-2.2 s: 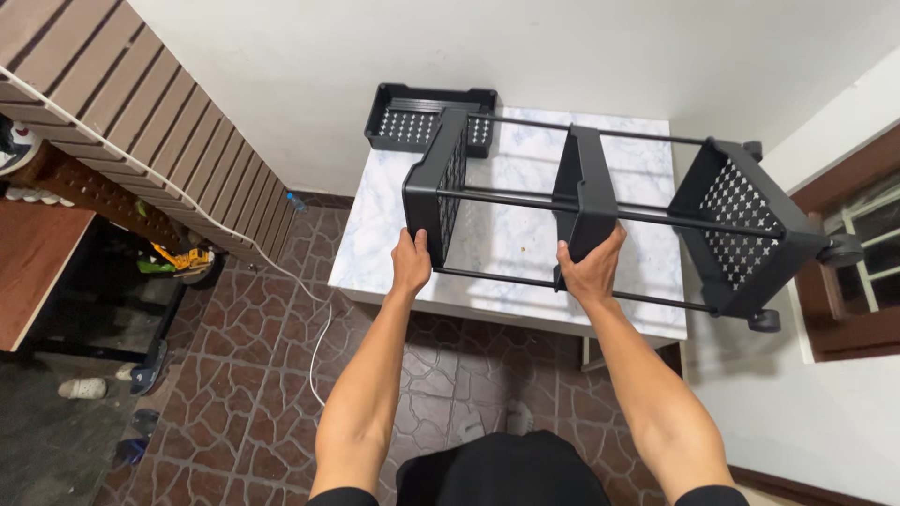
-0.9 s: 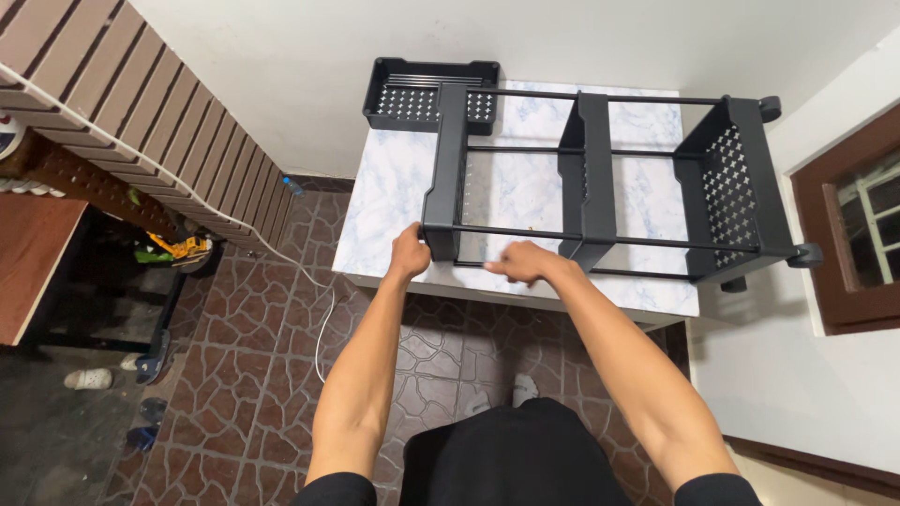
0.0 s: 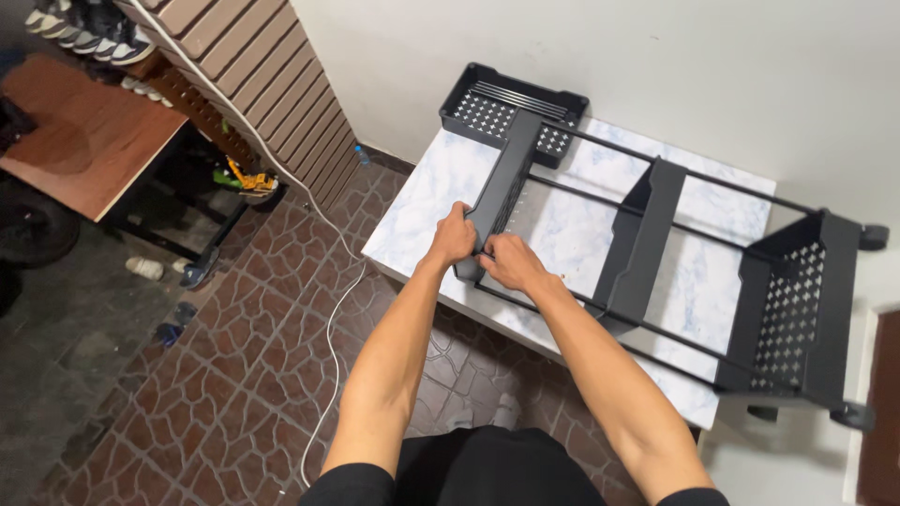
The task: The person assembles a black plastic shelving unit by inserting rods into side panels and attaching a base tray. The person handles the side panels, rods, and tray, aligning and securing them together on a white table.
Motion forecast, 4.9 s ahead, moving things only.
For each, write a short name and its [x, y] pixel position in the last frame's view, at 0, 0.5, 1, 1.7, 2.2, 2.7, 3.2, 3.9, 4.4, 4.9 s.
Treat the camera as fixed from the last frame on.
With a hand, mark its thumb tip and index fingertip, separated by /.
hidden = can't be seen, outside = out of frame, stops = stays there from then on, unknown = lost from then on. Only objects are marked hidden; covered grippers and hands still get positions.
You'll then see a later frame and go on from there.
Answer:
black wheeled shelving frame: [644, 242] [650, 251] [651, 252] [651, 254] [650, 255] [650, 251] [650, 251] [653, 263] [650, 257] [658, 240]
left hand: [467, 222]/[465, 208] [475, 214]/[467, 234] [473, 211]/[468, 234] [475, 208]/[468, 232] [476, 208]/[469, 230] [475, 208]/[468, 229] [478, 213]/[471, 228] [474, 213]/[466, 230] [488, 204]/[475, 210] [488, 190]/[480, 203]
right hand: [480, 260]/[491, 255] [479, 267]/[487, 265] [477, 265]/[491, 267] [479, 266]/[493, 268] [478, 268]/[489, 268] [480, 271]/[492, 269] [477, 272]/[488, 272] [627, 208]/[638, 205] [637, 227]/[654, 225] [644, 218]/[663, 216]

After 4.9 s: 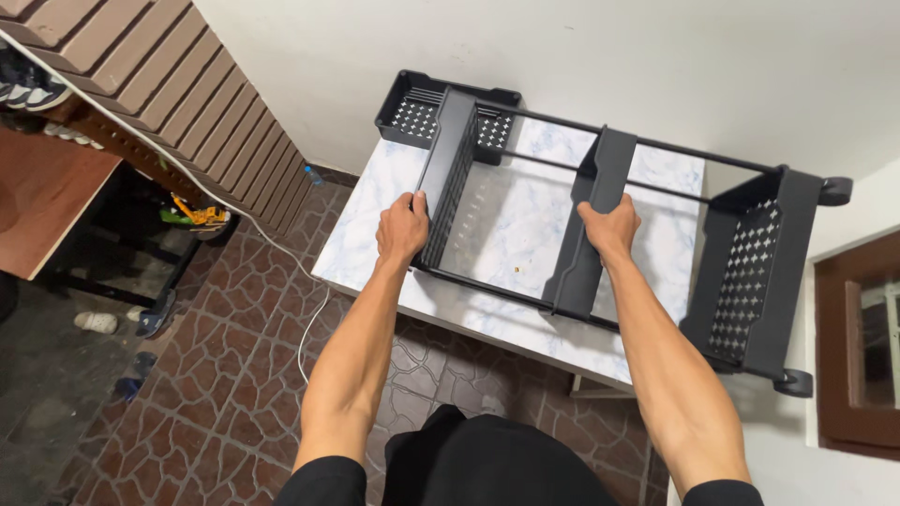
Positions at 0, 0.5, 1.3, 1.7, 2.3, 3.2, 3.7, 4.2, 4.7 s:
black wheeled shelving frame: [598, 225] [601, 213] [607, 209] [604, 208] [609, 215] [597, 213] stops
black perforated plastic tray: [444, 180] [433, 171] [426, 171] [424, 169] [430, 169] [420, 168] stops
black rod: [539, 117] [539, 117] [539, 117] [539, 117] [539, 117] [502, 207] stops
left hand: [421, 192]/[418, 207] [410, 210]/[407, 207] [403, 245]/[410, 230] [405, 247]/[413, 232] [397, 246]/[406, 224] [411, 146]/[406, 163] stops
right hand: [583, 204]/[602, 200] [572, 213]/[611, 193] [553, 256]/[604, 235] [549, 266]/[593, 255] [544, 283]/[566, 305] [418, 191]/[430, 180] [417, 194]/[435, 191] stops

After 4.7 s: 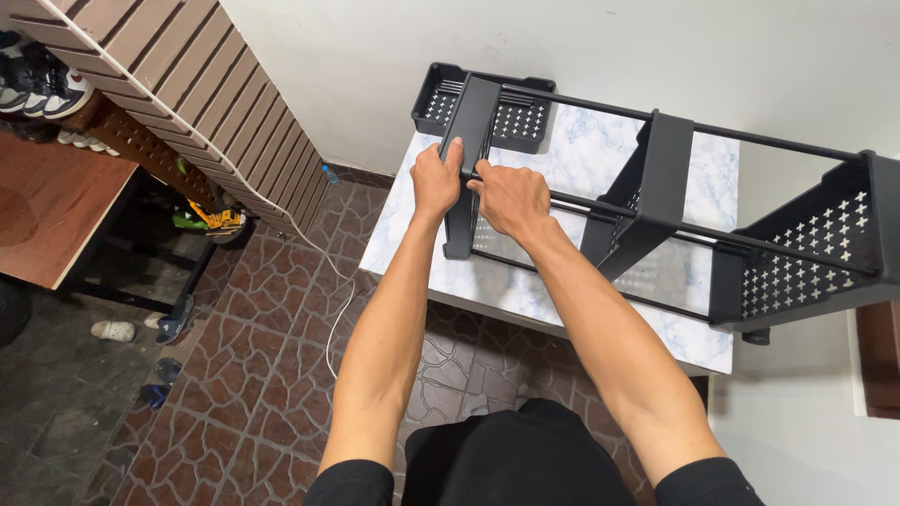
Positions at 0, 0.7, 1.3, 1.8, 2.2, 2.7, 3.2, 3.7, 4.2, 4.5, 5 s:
black perforated plastic tray: [468, 162] [466, 163] [462, 162] [456, 163] [436, 166] [417, 175] [396, 238] [429, 316] [461, 371] stops
left hand: [458, 139]/[451, 160] [455, 139]/[450, 159] [452, 139]/[448, 161] [440, 143]/[437, 165] [410, 160]/[415, 177] [406, 192]/[403, 208] [444, 261]/[431, 273] [460, 378]/[445, 371] [366, 386]/[369, 371] [376, 404]/[367, 376] [366, 391]/[351, 370]
right hand: [468, 185]/[490, 184] [468, 186]/[490, 185] [466, 185]/[490, 182] [466, 181]/[487, 166] [481, 177]/[487, 162] [481, 210]/[486, 204] [460, 212]/[458, 206] [506, 308]/[500, 277] [540, 342]/[523, 324] [551, 349]/[533, 328] [548, 340]/[532, 321]

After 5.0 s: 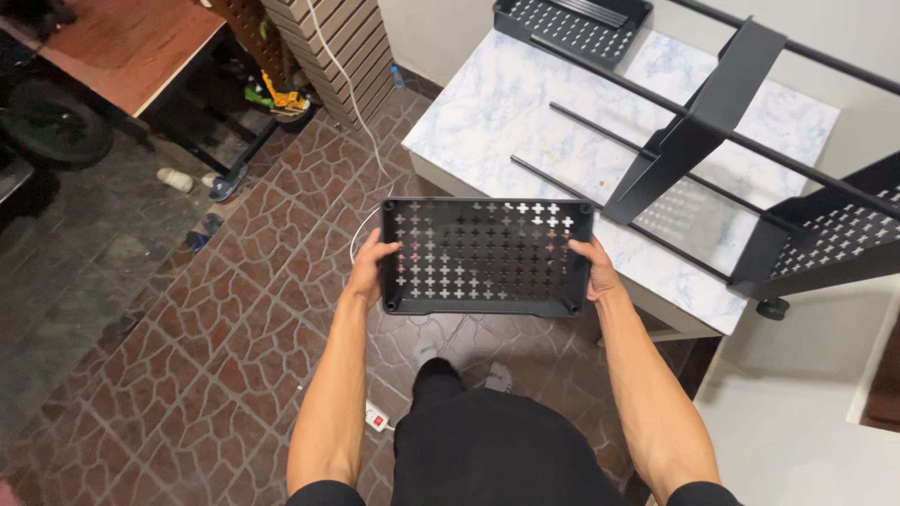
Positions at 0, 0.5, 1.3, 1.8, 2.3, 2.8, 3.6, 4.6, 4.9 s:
black perforated plastic tray: [487, 256] [429, 224] [417, 164] [399, 172] [390, 173] [412, 190] [422, 174] [478, 89] [492, 70]
left hand: [393, 245]/[382, 228] [340, 236]/[354, 229] [310, 129]/[315, 123] [321, 159]/[329, 173] [278, 141]/[321, 162] [304, 138]/[330, 147] [323, 141]/[348, 156] [379, 92]/[382, 30] [390, 71]/[400, 5]
right hand: [571, 243]/[560, 227] [505, 203]/[507, 159] [531, 134]/[535, 114] [487, 191]/[503, 127] [477, 171]/[490, 166] [513, 198]/[494, 208] [538, 173]/[514, 185] [566, 113]/[555, 112] [583, 98]/[571, 95]

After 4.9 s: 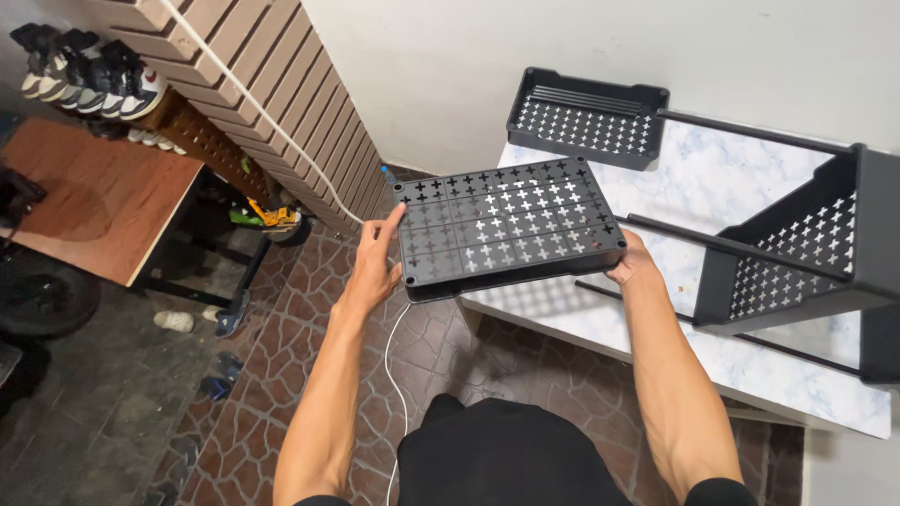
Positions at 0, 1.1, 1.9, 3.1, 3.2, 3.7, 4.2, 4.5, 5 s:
black perforated plastic tray: [506, 228] [471, 118] [525, 109] [575, 87] [574, 90] [573, 95] [567, 90] stops
left hand: [401, 266]/[402, 205] [400, 92]/[404, 120] [455, 109]/[462, 114] [508, 86]/[504, 89] [508, 87]/[506, 89] [508, 89]/[504, 91] [494, 104]/[489, 103] [494, 119]/[486, 110] [530, 137]/[533, 138]
right hand: [603, 222]/[589, 221] [555, 170]/[573, 159] [595, 162]/[609, 162] [617, 143]/[656, 145] [618, 143]/[656, 146] [615, 149]/[653, 156] [603, 174]/[614, 176] [597, 189]/[607, 189] [650, 244]/[643, 246]

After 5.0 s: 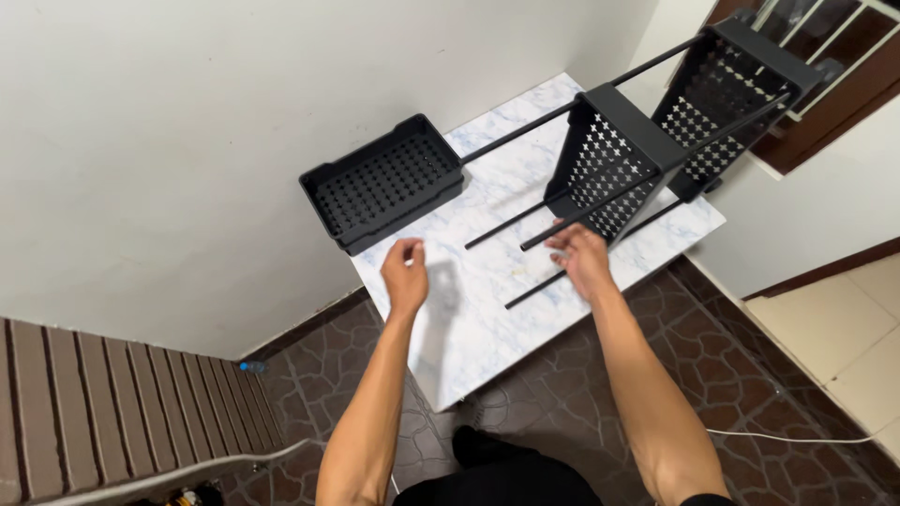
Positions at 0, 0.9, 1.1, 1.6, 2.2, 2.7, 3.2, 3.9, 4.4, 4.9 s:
left hand: [419, 244]/[420, 241] [563, 237]/[555, 223] [564, 233]/[556, 227] [570, 231]/[557, 215] [562, 223]/[551, 245] [573, 224]/[555, 243] [572, 230]/[553, 233] [569, 228]/[550, 235] [568, 229]/[550, 231] [569, 238]/[552, 231]
right hand: [566, 230]/[561, 234] [615, 192]/[608, 179] [617, 193]/[613, 177] [618, 189]/[617, 182] [611, 194]/[608, 184] [622, 187]/[616, 189] [611, 193]/[611, 191] [605, 191]/[600, 195] [603, 193]/[601, 199] [604, 198]/[599, 198]

